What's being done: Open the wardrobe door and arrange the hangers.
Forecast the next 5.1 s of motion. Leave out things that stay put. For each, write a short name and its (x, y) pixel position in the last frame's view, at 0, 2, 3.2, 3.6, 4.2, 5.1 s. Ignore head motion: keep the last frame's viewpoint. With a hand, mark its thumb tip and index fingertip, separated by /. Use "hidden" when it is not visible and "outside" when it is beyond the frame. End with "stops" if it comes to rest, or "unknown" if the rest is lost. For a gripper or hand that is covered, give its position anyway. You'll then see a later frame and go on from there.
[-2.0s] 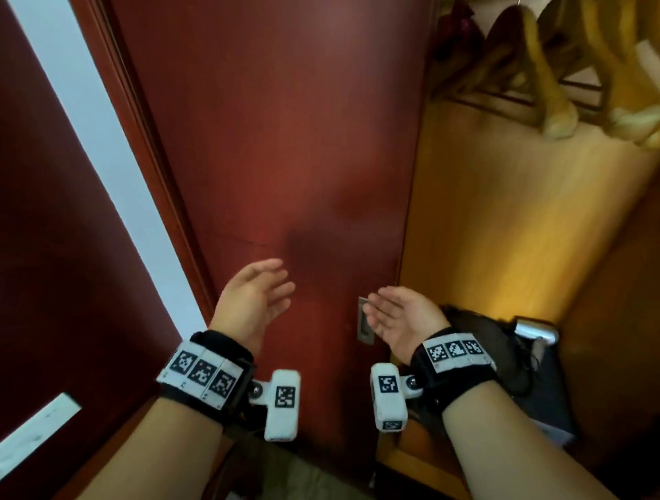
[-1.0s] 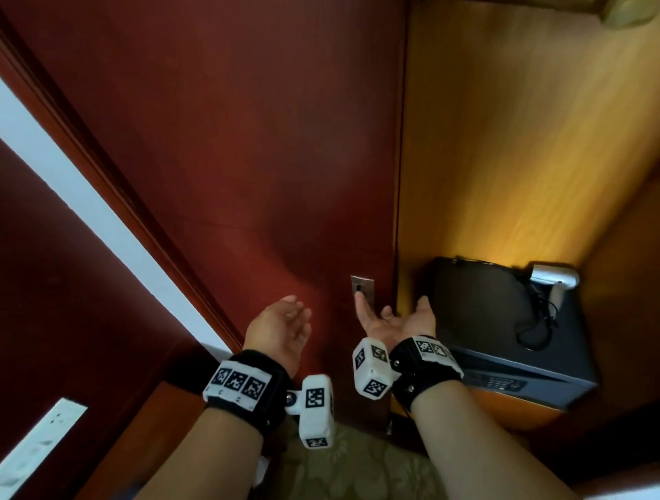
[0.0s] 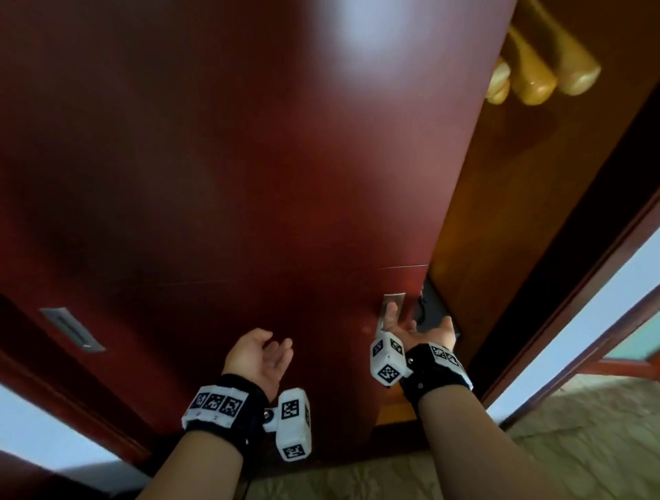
dark red sliding wardrobe door: (330, 206) (271, 220) stops
dark red sliding wardrobe door: (93, 196) (93, 196) (93, 196) (93, 196) (93, 196) (121, 257)
left hand: (276, 336)/(270, 334) (132, 353)/(135, 361) (248, 243)/(256, 294) (308, 243)/(311, 287) (184, 302)/(196, 320) outside
right hand: (446, 311)/(407, 316) (336, 330)/(332, 331) (288, 316)/(286, 327) (339, 309)/(332, 314) (270, 328)/(257, 333) (75, 335)/(81, 339)

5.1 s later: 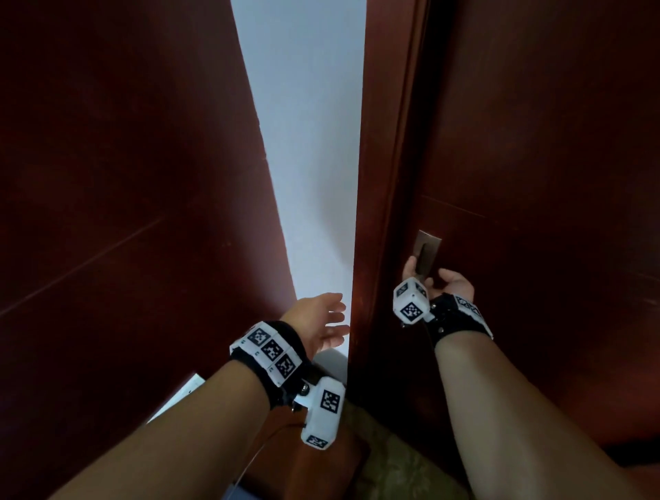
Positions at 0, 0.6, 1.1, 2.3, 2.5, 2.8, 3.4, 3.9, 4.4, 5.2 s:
dark red sliding wardrobe door: (536, 216) (644, 208) outside hidden hidden hidden hidden hidden hidden hidden
left hand: (341, 296)/(349, 310) (392, 288)/(397, 298) (572, 287)/(543, 256) outside outside outside outside outside outside outside
right hand: (434, 269)/(428, 271) (474, 287)/(471, 288) (572, 348)/(558, 339) unknown

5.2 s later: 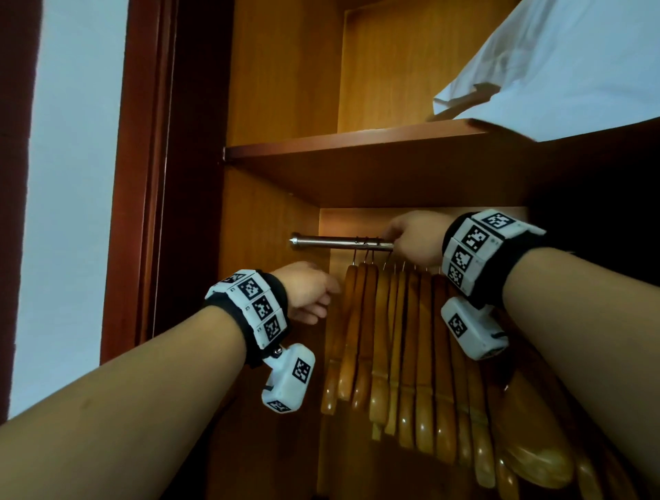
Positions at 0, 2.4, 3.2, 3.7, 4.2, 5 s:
wooden hanger: (339, 325) outside outside outside outside (283, 439)
left hand: (341, 290)/(336, 288) outside outside outside outside (300, 367)/(298, 340)
right hand: (400, 241)/(384, 234) outside outside outside outside (321, 296)/(310, 268)

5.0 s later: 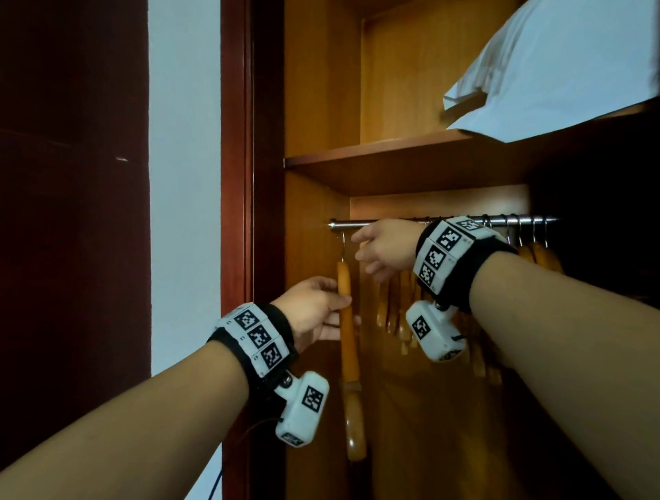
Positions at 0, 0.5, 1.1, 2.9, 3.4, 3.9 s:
wooden hanger: (348, 335) (338, 275) (333, 282) (331, 264) stops
wooden hanger: (383, 304) (383, 304) (383, 304) hidden (373, 271) (376, 263)
left hand: (352, 299)/(348, 287) (354, 249)/(355, 248) (347, 254)/(347, 254) unknown
right hand: (363, 255)/(353, 239) (388, 230)/(373, 223) (385, 233)/(376, 227) (403, 242)/(396, 240) unknown

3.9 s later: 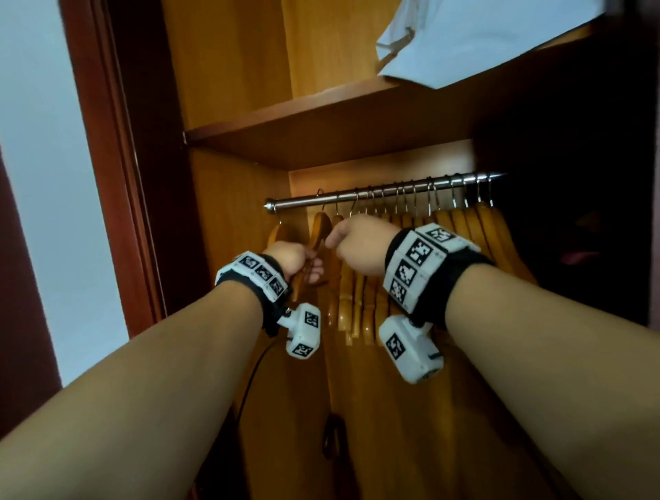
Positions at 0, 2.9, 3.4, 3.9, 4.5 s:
wooden hanger: (312, 247) hidden hidden outside outside
left hand: (314, 253)/(322, 261) outside outside outside outside/(298, 470)

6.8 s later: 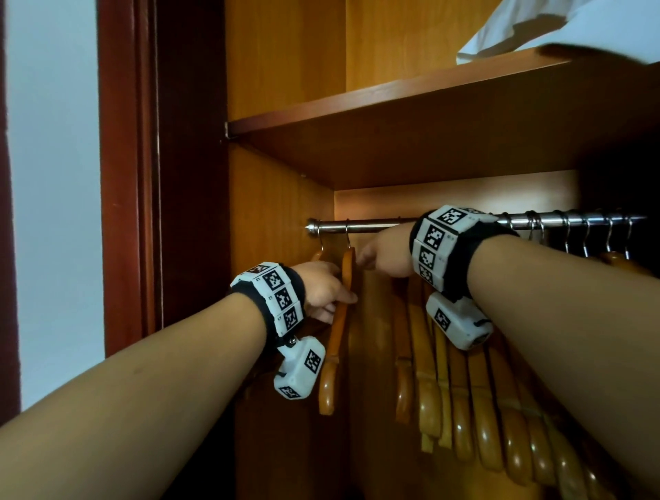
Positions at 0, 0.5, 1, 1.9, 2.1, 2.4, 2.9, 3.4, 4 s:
wooden hanger: (341, 314) (330, 314) (333, 297) (350, 273) stops
wooden hanger: (401, 340) (401, 340) (401, 340) (396, 300) (387, 313) (393, 343) (387, 482) outside hidden
left hand: (355, 300)/(355, 289) (343, 322)/(331, 329) (339, 281)/(327, 266) (407, 295)/(406, 305) (398, 288)/(395, 308) (398, 322)/(398, 331) (378, 403)/(392, 412) outside outside
right hand: (373, 259)/(366, 254) (376, 273)/(374, 265) (400, 232)/(393, 224) (436, 249)/(432, 244) (438, 252)/(431, 249) (443, 264)/(433, 261) (409, 317)/(406, 315) outside unknown

